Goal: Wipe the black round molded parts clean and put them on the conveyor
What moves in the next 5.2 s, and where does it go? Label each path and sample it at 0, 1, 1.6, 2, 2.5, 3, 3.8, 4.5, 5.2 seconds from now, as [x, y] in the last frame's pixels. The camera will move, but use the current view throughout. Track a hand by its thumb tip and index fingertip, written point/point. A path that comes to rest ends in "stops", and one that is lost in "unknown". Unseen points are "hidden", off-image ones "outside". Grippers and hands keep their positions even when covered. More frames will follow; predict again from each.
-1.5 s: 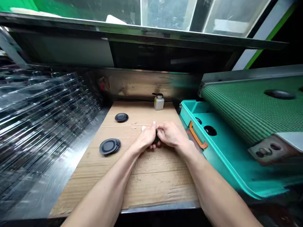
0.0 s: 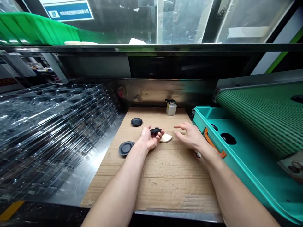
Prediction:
black round molded part: [155, 131] [166, 127] [156, 126] [157, 125] [155, 122] [156, 122] stops
white wiping pad: [166, 138] [165, 128] [177, 126] [173, 127] stops
left hand: [152, 126]/[162, 128] [162, 124]/[166, 120] [151, 123]/[157, 120] [152, 122]/[157, 118] [148, 119]/[159, 119] [151, 119]/[161, 119] stops
right hand: [177, 132]/[175, 128] [165, 132]/[165, 126] [172, 131]/[173, 130] [170, 133]/[172, 132] stops

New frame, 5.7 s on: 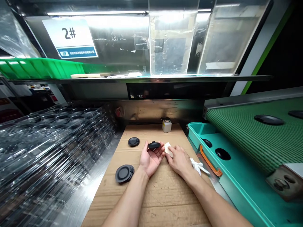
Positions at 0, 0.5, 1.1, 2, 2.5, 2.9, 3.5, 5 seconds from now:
black round molded part: [154, 146] [154, 145] [156, 146] [158, 143] [166, 149] [165, 149] [163, 148] [154, 143]
left hand: [149, 142]/[159, 142] [149, 142]/[159, 142] [151, 141]/[161, 142] [153, 140]/[160, 140] [174, 154]/[158, 134] [173, 155]/[156, 135] [167, 149]/[158, 137] [148, 140]/[158, 139]

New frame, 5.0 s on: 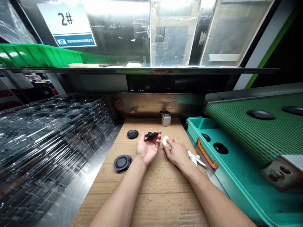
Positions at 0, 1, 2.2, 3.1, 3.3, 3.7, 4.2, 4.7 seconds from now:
black round molded part: [151, 135] [153, 136] [152, 136] [160, 140] [160, 140] [160, 141] [156, 139] [155, 140]
left hand: [146, 132]/[156, 132] [147, 132]/[158, 132] [148, 132]/[158, 132] [168, 145]/[154, 128] [167, 146]/[153, 128] [168, 144]/[156, 131] [151, 133]/[161, 133] [150, 134]/[159, 135]

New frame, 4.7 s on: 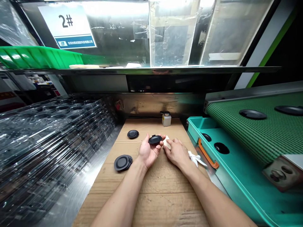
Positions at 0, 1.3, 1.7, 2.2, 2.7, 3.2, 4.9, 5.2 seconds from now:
black round molded part: [155, 140] [153, 137] [153, 138] [160, 139] [160, 140] [160, 140] [201, 131] [201, 131]
black round molded part: [253, 114] [253, 114] [253, 114] [253, 114] [253, 114] [253, 114] outside [250, 108]
left hand: [150, 134]/[159, 135] [149, 134]/[159, 133] [149, 133]/[160, 132] [166, 141]/[155, 129] [168, 146]/[154, 128] [169, 144]/[156, 130] [270, 108]/[250, 105] [214, 113]/[207, 108]

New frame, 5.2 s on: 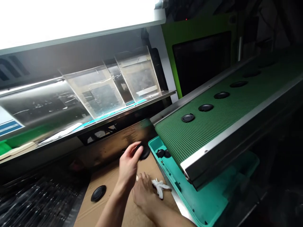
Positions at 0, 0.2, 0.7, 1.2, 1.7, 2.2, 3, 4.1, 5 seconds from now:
black round molded part: [143, 151] [118, 187] [121, 192] [119, 194] [121, 196] [124, 193] [122, 190] [124, 194] [114, 190]
white wiping pad: hidden [130, 170] [114, 199] [116, 189] [117, 187] [126, 183] [118, 201] [130, 176] [117, 190]
slim trimming knife: [165, 187] [165, 187] [165, 187] [165, 187] [165, 187] [165, 187] [165, 187] [165, 187] [149, 183]
left hand: [142, 151]/[141, 146] [121, 182]/[119, 177] [120, 186]/[124, 183] [121, 186]/[126, 183] [122, 186]/[126, 183] [121, 185]/[126, 181] [123, 185]/[128, 181] [122, 186]/[126, 180] [113, 189]/[118, 181]

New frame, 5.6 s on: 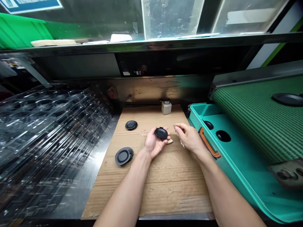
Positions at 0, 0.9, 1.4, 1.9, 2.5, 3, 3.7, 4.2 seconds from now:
black round molded part: [161, 133] [169, 141] [171, 141] [170, 141] [165, 138] [168, 139] [171, 140] [173, 141]
slim trimming knife: [178, 129] [174, 135] [175, 136] [174, 136] [177, 127] [173, 134] [174, 134] [176, 135]
left hand: [157, 127]/[167, 129] [166, 131]/[173, 146] [169, 131]/[174, 148] [167, 130]/[175, 147] [161, 128]/[171, 136] [164, 129]/[172, 142] [169, 130]/[174, 145] [170, 131]/[175, 147]
right hand: [177, 128]/[173, 127] [173, 135]/[171, 138] [174, 135]/[174, 139] [173, 135]/[174, 139] [177, 126]/[174, 128] [173, 133]/[172, 138] stops

